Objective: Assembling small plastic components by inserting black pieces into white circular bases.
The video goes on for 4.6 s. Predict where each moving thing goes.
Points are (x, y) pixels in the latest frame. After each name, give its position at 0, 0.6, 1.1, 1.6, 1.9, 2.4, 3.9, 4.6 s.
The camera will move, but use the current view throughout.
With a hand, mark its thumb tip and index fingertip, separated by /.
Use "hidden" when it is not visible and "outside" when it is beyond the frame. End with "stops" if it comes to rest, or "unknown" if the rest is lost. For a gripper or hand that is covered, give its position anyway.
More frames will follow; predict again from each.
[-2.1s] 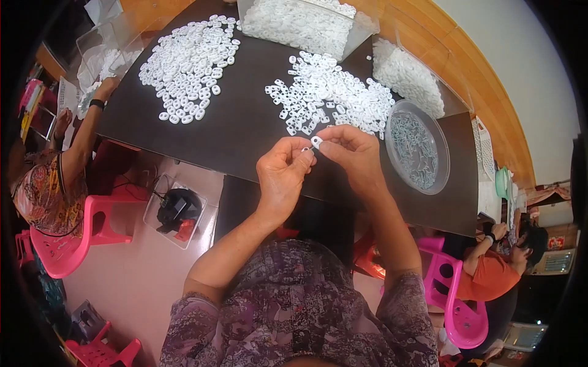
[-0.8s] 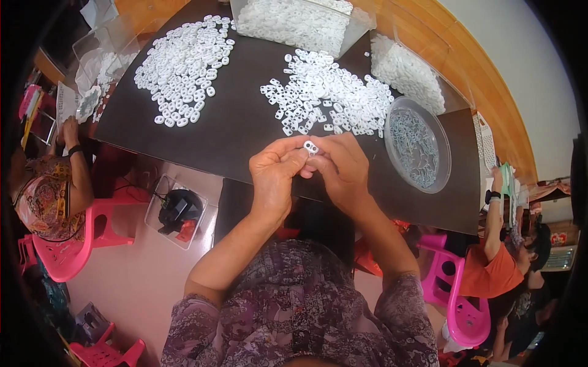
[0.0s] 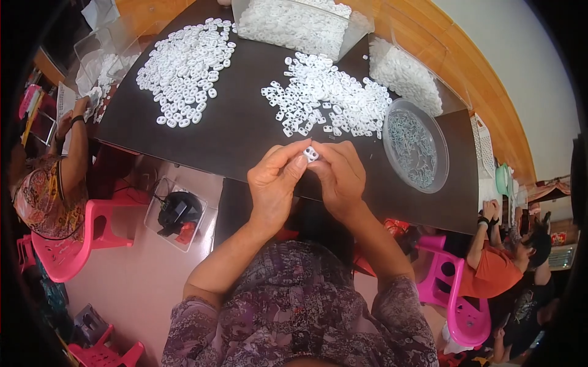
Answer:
white oval two-hole plastic shell: (311, 153) (310, 157) (310, 155) (307, 159) (306, 158) (303, 160) (368, 151) hidden
left hand: (305, 160)/(308, 143) (306, 161)/(307, 143) (308, 162)/(308, 141) (304, 161)/(304, 147) (300, 158)/(301, 146) (293, 160)/(300, 148) (237, 304)/(248, 289) (133, 141)/(145, 133)
right hand: (312, 162)/(318, 144) (310, 167)/(317, 148) (310, 166)/(316, 145) (309, 165)/(314, 150) (309, 162)/(312, 149) (305, 164)/(310, 151) (375, 150)/(368, 147) (438, 76)/(433, 83)

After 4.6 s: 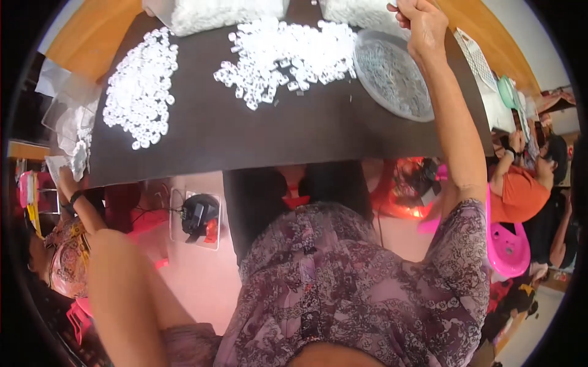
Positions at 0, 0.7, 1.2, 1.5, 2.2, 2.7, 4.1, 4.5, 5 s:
small dark metal spring: (350, 98) (350, 98) hidden hidden hidden hidden hidden (325, 95) (295, 115)
left hand: (112, 183)/(119, 171) (284, 301)/(297, 276) (282, 163)/(286, 156) (272, 126)/(273, 121) (309, 100)/(302, 101) (309, 108)/(309, 117) (292, 87)/(291, 87) (295, 95)/(294, 92) (291, 116)/(290, 109)
right hand: outside/(391, 7) outside (361, 102)/(358, 99) (358, 111)/(358, 107) (334, 110)/(334, 107) (318, 116)/(321, 114) (332, 105)/(336, 104) (331, 97)/(333, 98) (304, 115)/(303, 114)

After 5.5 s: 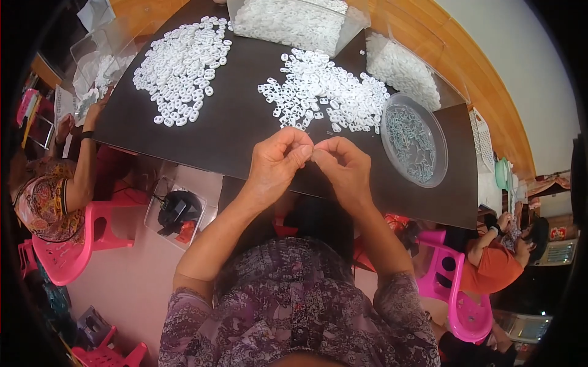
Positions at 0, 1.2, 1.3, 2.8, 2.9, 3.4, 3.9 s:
left hand: (311, 147)/(311, 150) (305, 154)/(307, 154) (304, 154)/(306, 154) (301, 159)/(305, 159) (302, 159)/(305, 159) (305, 156)/(307, 157) (295, 151)/(301, 149)
right hand: (318, 154)/(316, 152) (314, 160)/(314, 157) (314, 160)/(314, 157) (312, 163)/(310, 162) (311, 163)/(310, 163) (314, 161)/(312, 163) (348, 137)/(346, 131)

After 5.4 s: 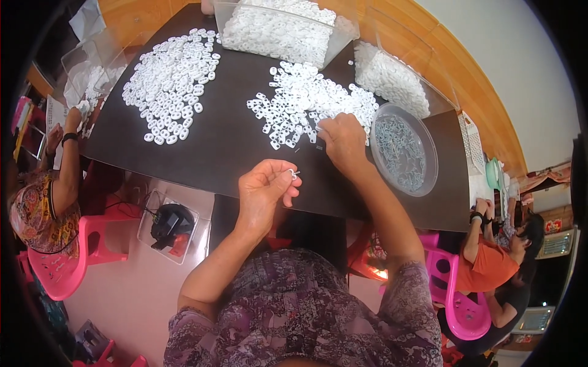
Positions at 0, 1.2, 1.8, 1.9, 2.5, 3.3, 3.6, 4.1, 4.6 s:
white oval two-hole plastic shell: (319, 128) (308, 170) (311, 179) (310, 179) (301, 174) (295, 174) (297, 175) (299, 174) (304, 175)
right hand: (324, 131)/(324, 129) (315, 170)/(312, 158) (315, 172)/(309, 169) (316, 170)/(310, 168) (309, 172)/(304, 164) (306, 174)/(301, 166) (305, 180)/(301, 169) (304, 181)/(304, 167) (306, 181)/(311, 168)

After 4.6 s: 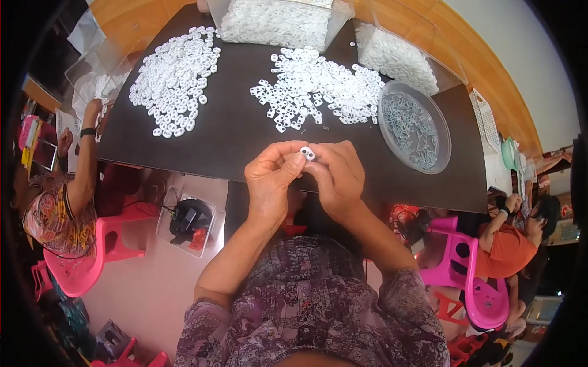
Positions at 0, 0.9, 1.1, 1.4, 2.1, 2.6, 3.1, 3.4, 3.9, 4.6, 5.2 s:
white plastic insert: hidden hidden (301, 170) (300, 171) (301, 174) (297, 170) (294, 167) (294, 165) (291, 165) (287, 165) hidden
white oval two-hole plastic shell: (308, 153) (301, 159) (301, 161) (299, 162) (301, 162) (295, 159) (294, 159) (292, 158) (291, 159) (285, 159) (284, 161)
left hand: (302, 154)/(305, 146) (292, 161)/(294, 150) (295, 161)/(295, 148) (297, 166)/(295, 151) (297, 168)/(296, 153) (293, 163)/(293, 149) (288, 162)/(290, 147) (285, 161)/(288, 150) (282, 159)/(286, 152) (279, 163)/(279, 149) (276, 162)/(280, 151)
right hand: (313, 161)/(316, 147) (303, 166)/(307, 151) (311, 164)/(307, 154) (311, 164)/(306, 156) (312, 161)/(307, 156) (305, 161)/(303, 155) (295, 172)/(297, 153) (293, 169)/(297, 152) (292, 165)/(296, 152) (288, 167)/(291, 151) (287, 167)/(289, 153)

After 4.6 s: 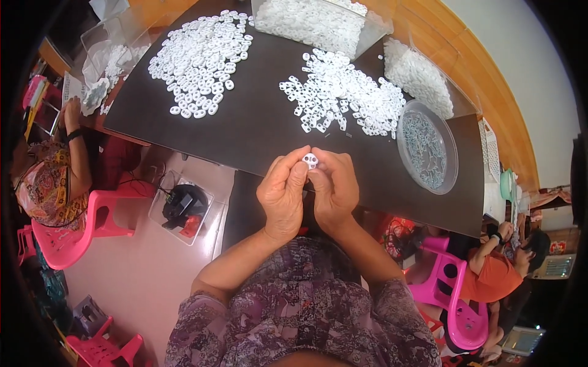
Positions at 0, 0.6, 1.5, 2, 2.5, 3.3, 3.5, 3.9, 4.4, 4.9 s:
white oval two-hole plastic shell: (311, 160) (309, 161) (308, 164) (312, 155) (443, 83) hidden hidden hidden hidden hidden
left hand: (304, 162)/(306, 149) (301, 162)/(305, 151) (300, 162)/(304, 158) (303, 155)/(307, 147) (320, 167)/(323, 153) (323, 155)/(325, 147) (323, 152)/(326, 146) (339, 130)/(341, 130) (338, 123)/(341, 119) (338, 114)/(340, 113)
right hand: (312, 168)/(318, 152) (311, 168)/(316, 154) (311, 168)/(315, 156) (314, 161)/(319, 149) (445, 90)/(448, 83) (348, 139)/(352, 138) (347, 138)/(352, 139) (353, 136)/(358, 136) (358, 137)/(360, 135) (360, 139)/(359, 133)

